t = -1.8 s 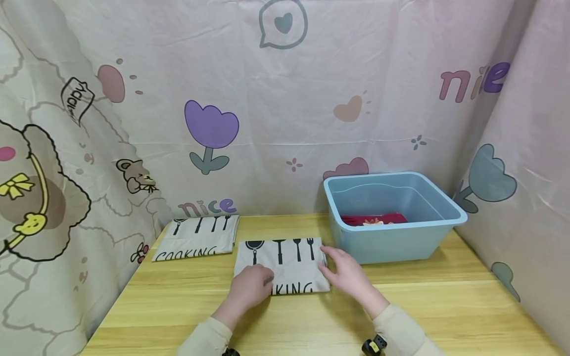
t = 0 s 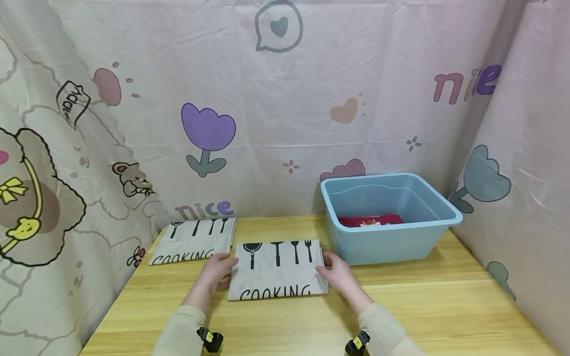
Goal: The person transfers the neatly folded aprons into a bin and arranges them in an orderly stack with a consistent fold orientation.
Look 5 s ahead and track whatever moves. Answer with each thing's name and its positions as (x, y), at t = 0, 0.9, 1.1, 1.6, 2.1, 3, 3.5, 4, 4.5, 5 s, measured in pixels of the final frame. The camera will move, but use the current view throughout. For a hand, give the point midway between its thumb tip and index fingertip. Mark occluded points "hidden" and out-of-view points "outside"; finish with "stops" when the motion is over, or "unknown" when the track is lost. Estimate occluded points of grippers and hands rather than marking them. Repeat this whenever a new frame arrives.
folded white apron with utensil print: (278, 270) (278, 270) (278, 270) (278, 270) (277, 271) (265, 262) (257, 254) (255, 242) (263, 230) (284, 217)
left hand: (225, 259) (229, 264) (228, 263) (229, 264) (227, 265) (212, 256) (201, 248) (197, 235) (205, 220) (223, 208)
right hand: (317, 262) (318, 263) (318, 263) (317, 263) (316, 262) (309, 252) (303, 242) (304, 229) (314, 218) (336, 206)

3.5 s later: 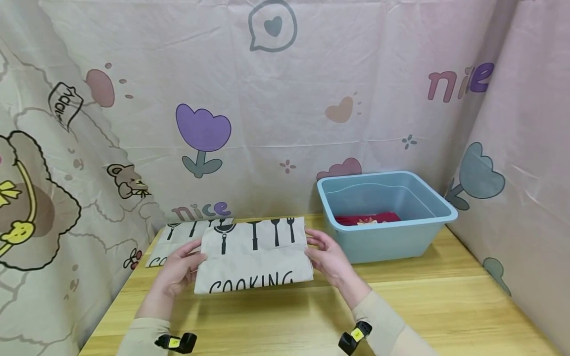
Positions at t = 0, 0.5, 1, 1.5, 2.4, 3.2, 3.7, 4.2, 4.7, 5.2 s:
folded white apron with utensil print: (254, 254) (252, 242) (260, 231) (279, 218) (332, 197) (369, 185) (379, 183) (385, 189) (368, 218) (368, 218)
left hand: (198, 249) (194, 236) (201, 221) (219, 208) (277, 185) (312, 176) (325, 174) (331, 179) (337, 184) (336, 194)
right hand: (300, 241) (301, 228) (311, 217) (332, 205) (385, 184) (413, 170) (423, 168) unknown

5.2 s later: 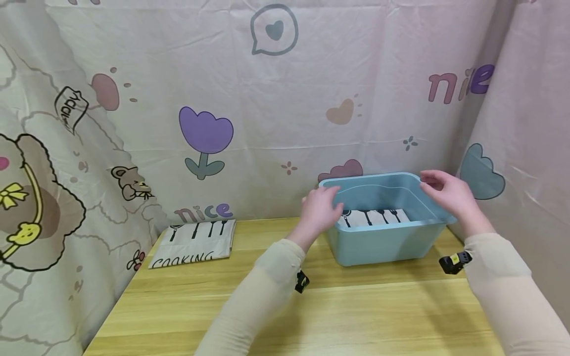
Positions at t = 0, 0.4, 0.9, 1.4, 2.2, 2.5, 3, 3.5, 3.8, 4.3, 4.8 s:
folded white apron with utensil print: (193, 243) (193, 243) (193, 243) (193, 243) (193, 243) (193, 243) (193, 243) (193, 243) (192, 243) (194, 246) (210, 252)
left hand: (337, 195) (332, 206) (321, 217) (295, 227) (253, 240) (236, 242) (215, 245) (210, 251) (212, 255) (214, 258) (232, 265)
right hand: (418, 178) (406, 183) (398, 191) (387, 200) (351, 216) (334, 219) (312, 230) (301, 244) (294, 252) stops

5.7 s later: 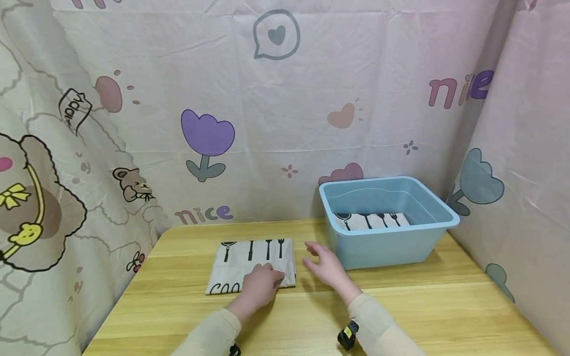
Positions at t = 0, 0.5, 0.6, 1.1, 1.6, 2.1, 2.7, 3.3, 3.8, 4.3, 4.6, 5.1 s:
folded white apron with utensil print: (253, 266) (258, 270) (259, 269) (259, 269) (259, 269) (259, 269) (261, 270) (262, 271) (263, 273) (262, 269) (259, 264) (256, 255)
left hand: (275, 284) (277, 284) (273, 275) (238, 255) (216, 255) (211, 256) (210, 258) (218, 268) (217, 267) (213, 263) (211, 258) (205, 248)

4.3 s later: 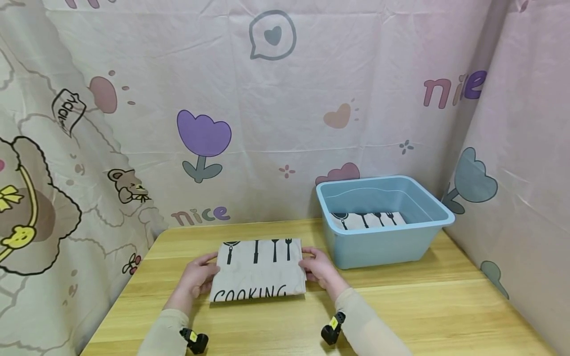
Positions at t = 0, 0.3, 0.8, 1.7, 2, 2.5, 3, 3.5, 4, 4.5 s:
folded white apron with utensil print: (259, 270) (256, 264) (254, 255) (253, 228) (263, 218) (289, 206) (326, 195) (358, 185) (378, 184) (384, 187)
left hand: (211, 264) (208, 259) (202, 249) (196, 217) (205, 207) (231, 195) (268, 183) (300, 175) (320, 177) (328, 179)
right hand: (294, 259) (293, 254) (291, 244) (296, 214) (307, 206) (333, 194) (369, 181) (401, 168) (416, 166) (420, 170)

